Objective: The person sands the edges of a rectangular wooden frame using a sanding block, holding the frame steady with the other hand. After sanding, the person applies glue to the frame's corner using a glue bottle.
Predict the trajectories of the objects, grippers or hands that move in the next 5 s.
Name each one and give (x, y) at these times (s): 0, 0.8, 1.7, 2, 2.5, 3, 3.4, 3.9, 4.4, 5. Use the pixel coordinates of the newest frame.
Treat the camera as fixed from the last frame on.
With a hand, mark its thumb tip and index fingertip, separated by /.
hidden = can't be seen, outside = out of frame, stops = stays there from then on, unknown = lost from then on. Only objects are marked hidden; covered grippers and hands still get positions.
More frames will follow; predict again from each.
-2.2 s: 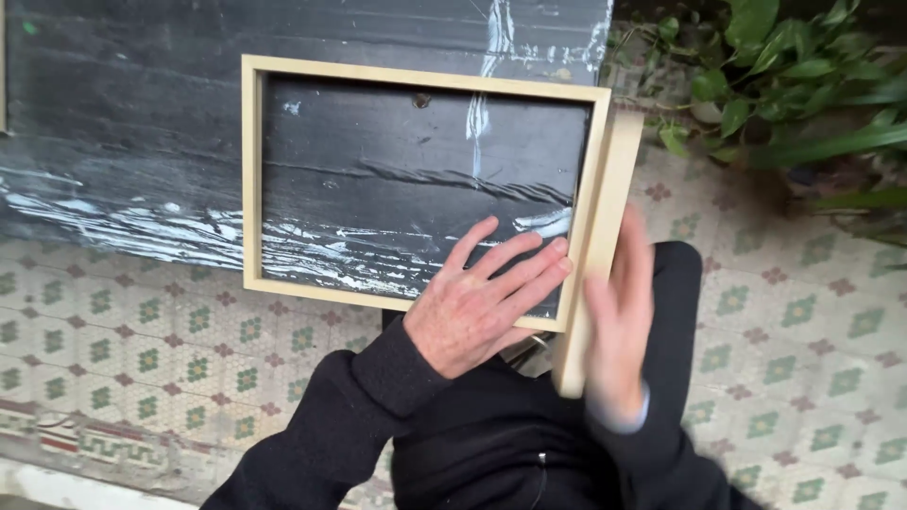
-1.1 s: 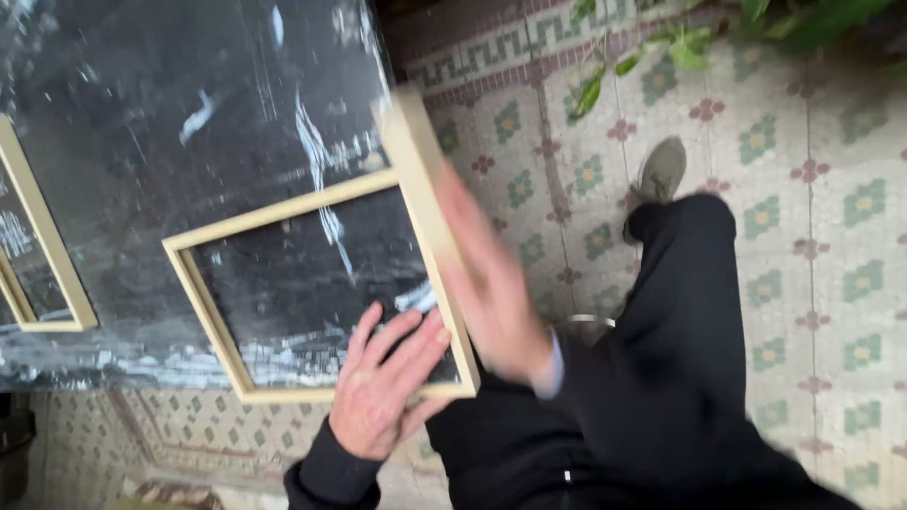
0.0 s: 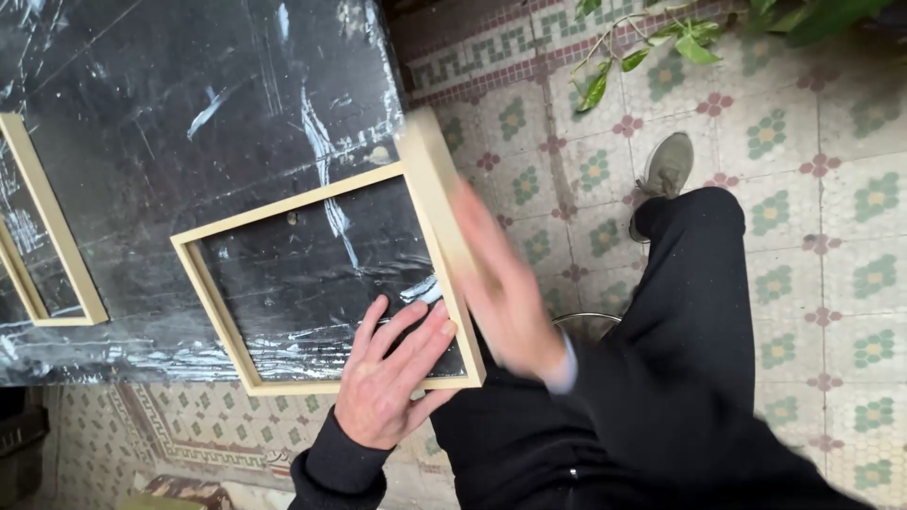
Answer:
rectangular wooden frame: (330, 289) (338, 278) (337, 267) (335, 266) (334, 280) (337, 270) (328, 274) stops
wooden sanding block: (451, 234) (474, 237) (448, 173) (459, 179) (495, 281) (490, 343) (488, 342) (505, 347) (503, 264) (459, 226)
left hand: (456, 389)/(451, 320) (465, 388)/(463, 315) (474, 383)/(462, 311) (473, 381)/(462, 311) (471, 384)/(455, 311) (475, 386)/(460, 313) (468, 378)/(457, 310) (471, 386)/(465, 313) stops
right hand: (466, 286)/(463, 224) (468, 250)/(482, 169) (446, 198)/(462, 116) (458, 200)/(476, 120) (481, 279)/(507, 200) (479, 331)/(508, 250) (479, 333)/(513, 250) (501, 335)/(533, 257) (493, 286)/(527, 206) (461, 262)/(473, 187)

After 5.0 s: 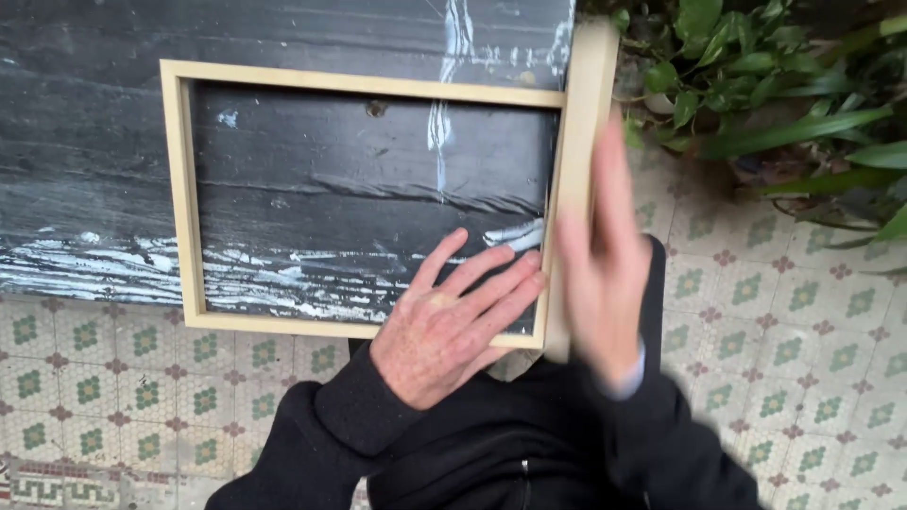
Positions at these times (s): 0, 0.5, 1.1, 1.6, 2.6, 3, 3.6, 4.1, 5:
rectangular wooden frame: (366, 207) (365, 211) (365, 208) (365, 205) (377, 189) (384, 203) (388, 208) (386, 218) (429, 193)
wooden sanding block: (577, 184) (561, 280) (569, 274) (562, 240) (645, 216) (639, 279) (622, 294) (614, 303) (613, 310)
left hand: (505, 354)/(543, 274) (503, 352)/(541, 274) (499, 349)/(536, 271) (508, 350)/(533, 273) (496, 349)/(528, 256) (499, 345)/(524, 276) (514, 352)/(531, 333) (512, 355)/(523, 347) (523, 347)/(542, 312)
right hand: (565, 221)/(609, 150) (553, 290)/(575, 226) (573, 254)/(606, 184) (552, 268)/(576, 204) (643, 221)/(669, 167) (637, 277)/(657, 232) (619, 298)/(644, 250) (611, 307)/(632, 259) (626, 317)/(632, 260)

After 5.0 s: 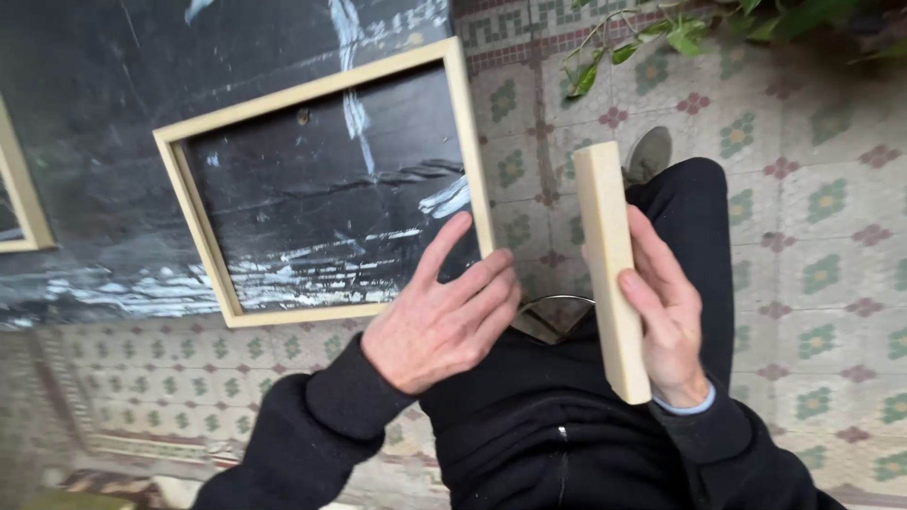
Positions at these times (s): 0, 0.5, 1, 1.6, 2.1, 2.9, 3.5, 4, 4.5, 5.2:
rectangular wooden frame: (337, 191) (359, 196) (332, 196) (333, 189) (328, 196) (302, 234) (288, 229) (287, 226) (291, 208) (288, 210)
wooden sanding block: (612, 272) (653, 261) (655, 265) (641, 274) (634, 282) (507, 211) (512, 321) (510, 218) (497, 138) (495, 230)
left hand: (498, 321)/(508, 283) (454, 146)/(425, 42) (459, 296)/(473, 269) (445, 307)/(475, 281) (423, 307)/(409, 249) (462, 305)/(466, 286) (451, 297)/(464, 288) (453, 303)/(465, 288) (455, 309)/(473, 279) (446, 307)/(467, 279)
right hand: (624, 277)/(628, 214) (666, 264)/(669, 199) (667, 269)/(673, 199) (648, 280)/(650, 211) (632, 288)/(637, 221) (502, 241)/(533, 162) (506, 319)/(538, 242) (504, 248)/(534, 169) (489, 153)/(518, 68) (483, 210)/(508, 122)

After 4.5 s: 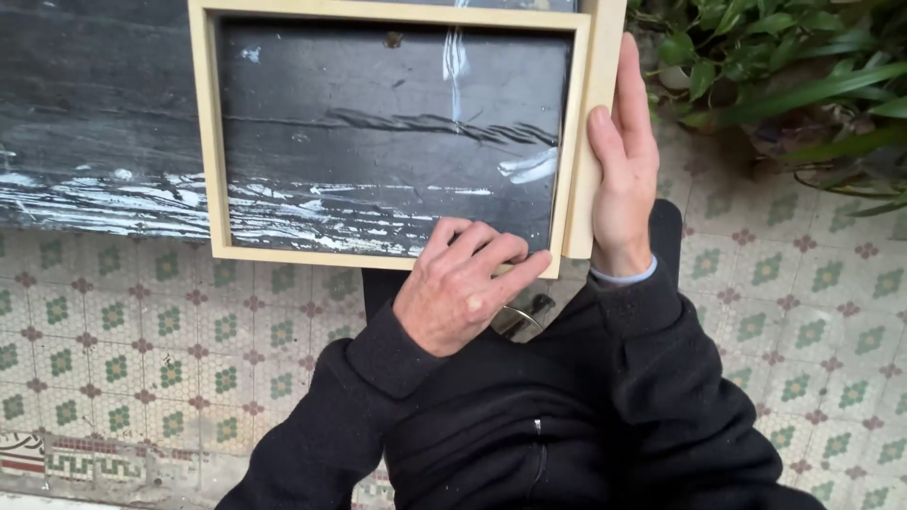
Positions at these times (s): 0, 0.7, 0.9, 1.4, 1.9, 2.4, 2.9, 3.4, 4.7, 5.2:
rectangular wooden frame: (390, 136) (379, 137) (376, 132) (379, 125) (434, 115) (434, 123) (460, 130) (625, 10) (190, 98) outside
wooden sanding block: (592, 120) (569, 195) (585, 55) (590, 98) (637, 184) (605, 187) (726, 136) (687, 226) (783, 245) (652, 34)
left hand: (510, 280)/(544, 252) (503, 277)/(539, 250) (498, 276)/(537, 249) (501, 286)/(542, 250) (501, 302)/(537, 264) (490, 318)/(518, 283) (508, 299)/(521, 268) (587, 112)/(553, 7) (188, 337)/(163, 313) outside
right hand: (594, 132)/(625, 62) (583, 184)/(611, 108) (595, 81)/(621, 1) (589, 137)/(619, 63) (563, 244)/(589, 170) (549, 272)/(562, 201) (682, 194)/(695, 148) (652, 261)/(660, 216) (756, 221)/(783, 146) unknown

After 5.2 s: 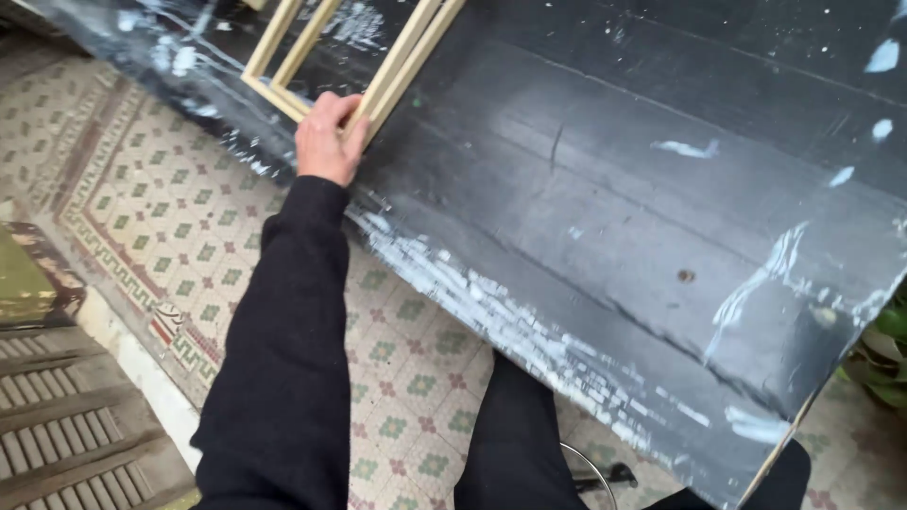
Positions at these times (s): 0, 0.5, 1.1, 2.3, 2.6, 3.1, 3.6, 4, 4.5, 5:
rectangular wooden frame: (361, 35) outside outside stops
wooden sanding block: outside (905, 289) (708, 250) (722, 235) (727, 229) stops
rectangular wooden frame: hidden hidden hidden outside (487, 182) (487, 260) (483, 224) stops
rectangular wooden frame: hidden hidden hidden outside (485, 179) (491, 267) (497, 219) stops
left hand: (370, 117)/(362, 99) (385, 125)/(381, 104) outside (278, 150)/(278, 126) (433, 316)/(440, 288) (422, 374)/(434, 352) outside outside outside outside

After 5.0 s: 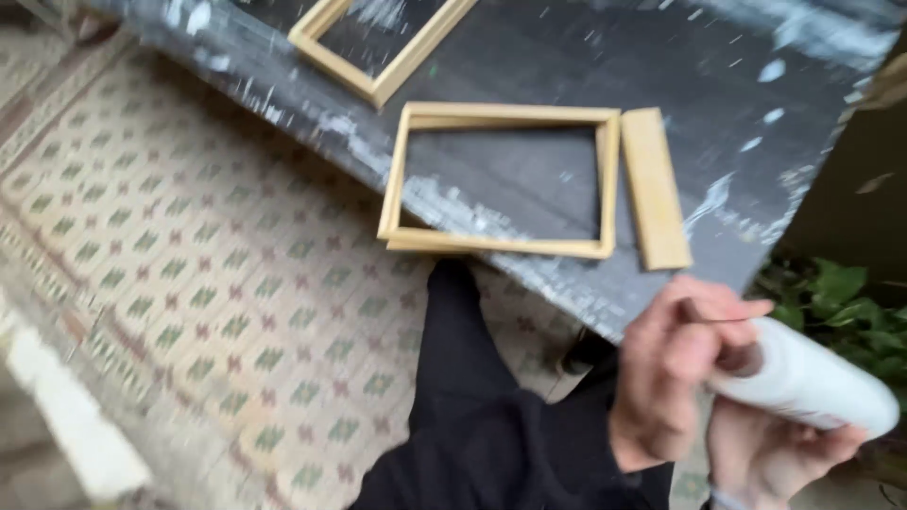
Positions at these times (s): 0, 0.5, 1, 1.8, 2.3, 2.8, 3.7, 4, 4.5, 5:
wooden sanding block: (655, 188) (655, 188) (655, 188) (691, 181) (766, 44) (800, 61) (800, 61) hidden hidden hidden
white glue bottle with brown cap: (796, 377) (811, 376) outside outside outside (885, 470) outside outside outside (877, 432)
rectangular wooden frame: (503, 177) (503, 177) (549, 177) (626, 133) (626, 133) (575, 136) (658, 235) (651, 218) (638, 213) (638, 213)
left hand: (681, 323)/(720, 332) (703, 326)/(727, 351) (544, 267)/(566, 250) (694, 265)/(742, 252) (787, 106)/(824, 97) (550, 238)/(566, 220) (601, 348)/(641, 331) (612, 329)/(657, 311) (765, 444)/(769, 404) (784, 459)/(752, 446)
right hand: (845, 433)/(781, 331) (864, 423)/(821, 361) outside outside outside/(885, 461) outside/(857, 440) outside outside outside outside/(881, 409)

